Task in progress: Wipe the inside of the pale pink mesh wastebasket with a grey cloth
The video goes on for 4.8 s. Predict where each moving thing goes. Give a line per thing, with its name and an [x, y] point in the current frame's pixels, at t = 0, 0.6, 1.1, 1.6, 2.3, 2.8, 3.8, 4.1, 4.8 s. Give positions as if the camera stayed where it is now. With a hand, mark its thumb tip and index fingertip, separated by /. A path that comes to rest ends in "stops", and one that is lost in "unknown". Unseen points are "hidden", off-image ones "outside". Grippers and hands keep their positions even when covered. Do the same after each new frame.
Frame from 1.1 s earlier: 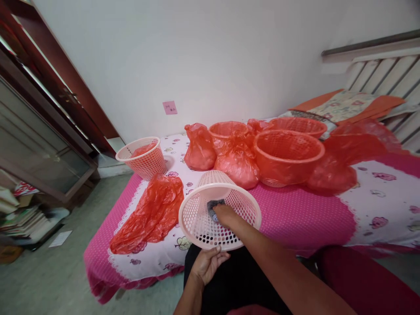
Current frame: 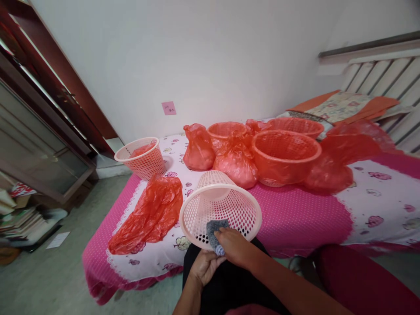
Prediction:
pale pink mesh wastebasket: [220, 211] [220, 210] [218, 210] [217, 209] [211, 209] [218, 212] [223, 212] stops
grey cloth: [217, 234] [212, 246] [221, 293] [250, 297] [248, 291] [246, 293] [222, 201] [212, 202] [216, 212]
left hand: [223, 255]/[220, 242] [218, 243]/[220, 241] [221, 248]/[220, 244] [222, 245]/[222, 245] [218, 244]/[219, 240] [226, 250]/[224, 245] stops
right hand: [223, 250]/[217, 240] [222, 260]/[212, 254] [240, 299]/[230, 292] [255, 279]/[251, 292] [254, 283]/[242, 283] [250, 279]/[240, 283] [225, 204]/[223, 192] [217, 207]/[211, 196] [221, 222]/[212, 211]

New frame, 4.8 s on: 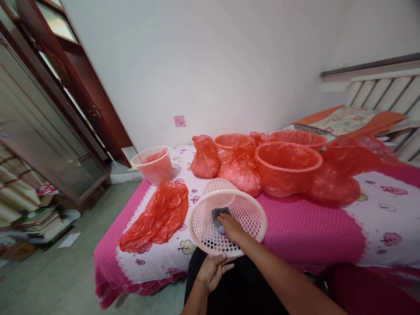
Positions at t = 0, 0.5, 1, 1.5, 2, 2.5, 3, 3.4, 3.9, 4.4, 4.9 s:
grey cloth: [220, 218] [222, 230] [225, 238] [225, 241] [221, 247] [234, 260] [232, 259] [231, 230] [215, 210] [214, 208] [218, 209]
right hand: [224, 228]/[217, 217] [227, 238]/[219, 228] [230, 249]/[221, 237] [234, 255]/[221, 239] [229, 261]/[219, 249] [239, 251]/[231, 245] [237, 253]/[229, 245] [235, 229]/[233, 220] [218, 214]/[211, 204] [213, 215]/[211, 209] [213, 216]/[214, 211]

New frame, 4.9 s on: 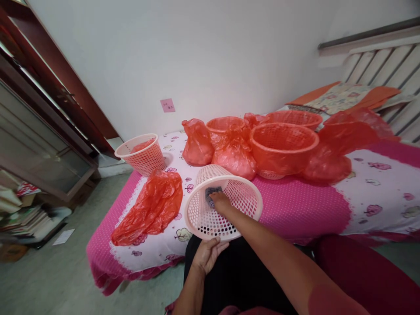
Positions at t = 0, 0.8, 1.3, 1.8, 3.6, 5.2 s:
grey cloth: [212, 196] [211, 212] [214, 220] hidden [230, 266] [237, 260]
left hand: [220, 238]/[220, 228] [221, 240]/[219, 227] [222, 246]/[220, 227] [223, 247]/[221, 231] [219, 238]/[221, 232] [220, 239]/[224, 233]
right hand: [208, 204]/[209, 198] [217, 221]/[209, 213] [219, 235]/[210, 222] unknown

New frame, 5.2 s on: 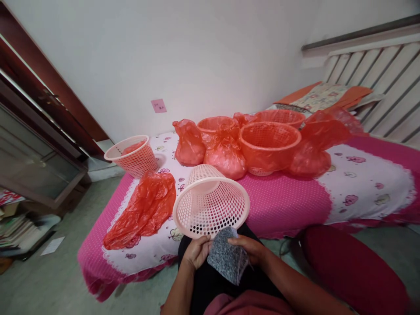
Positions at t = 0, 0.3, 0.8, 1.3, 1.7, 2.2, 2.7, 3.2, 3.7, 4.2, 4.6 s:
grey cloth: [228, 255] [226, 258] [219, 261] [210, 186] [202, 195] [203, 203] [204, 215] [204, 222] [204, 225] [203, 229] [201, 231]
right hand: [229, 242]/[221, 243] [229, 249]/[220, 245] [224, 251]/[215, 246] [210, 190]/[210, 180] [203, 207]/[199, 196] [207, 216]/[201, 203] [209, 224]/[203, 214] [209, 232]/[201, 220] [207, 234]/[201, 225] [207, 239]/[202, 233] [207, 243]/[201, 238]

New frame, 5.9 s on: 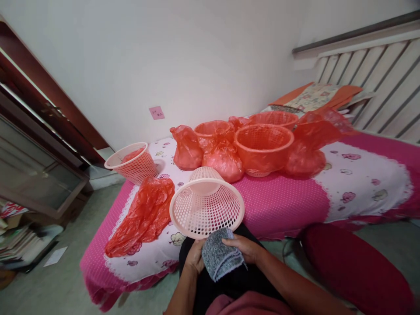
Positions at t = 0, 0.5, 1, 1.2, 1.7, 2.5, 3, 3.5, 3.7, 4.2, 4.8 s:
grey cloth: [222, 254] [221, 255] [221, 254] [221, 254] [221, 255] [212, 212] [202, 195] [202, 199] [203, 200] [204, 203] [206, 208]
right hand: [222, 242]/[215, 240] [221, 242]/[215, 240] [224, 241]/[218, 240] [224, 241]/[217, 239] [228, 254]/[218, 244] [216, 212]/[213, 206] [205, 198]/[200, 190] unknown

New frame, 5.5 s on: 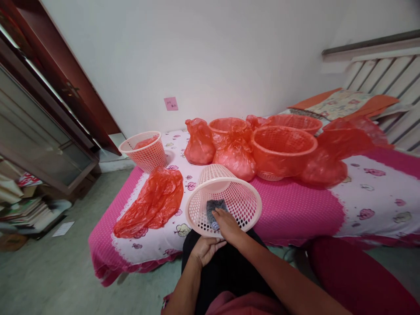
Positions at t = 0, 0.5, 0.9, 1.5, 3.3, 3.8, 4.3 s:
grey cloth: [215, 212] [216, 219] [216, 224] [213, 229] [214, 251] [218, 246] [218, 243]
right hand: [219, 222]/[211, 212] [219, 228]/[213, 219] [219, 236]/[213, 231] [219, 240]/[213, 235] [218, 250]/[211, 244] [225, 241]/[218, 234] [224, 238]/[219, 232]

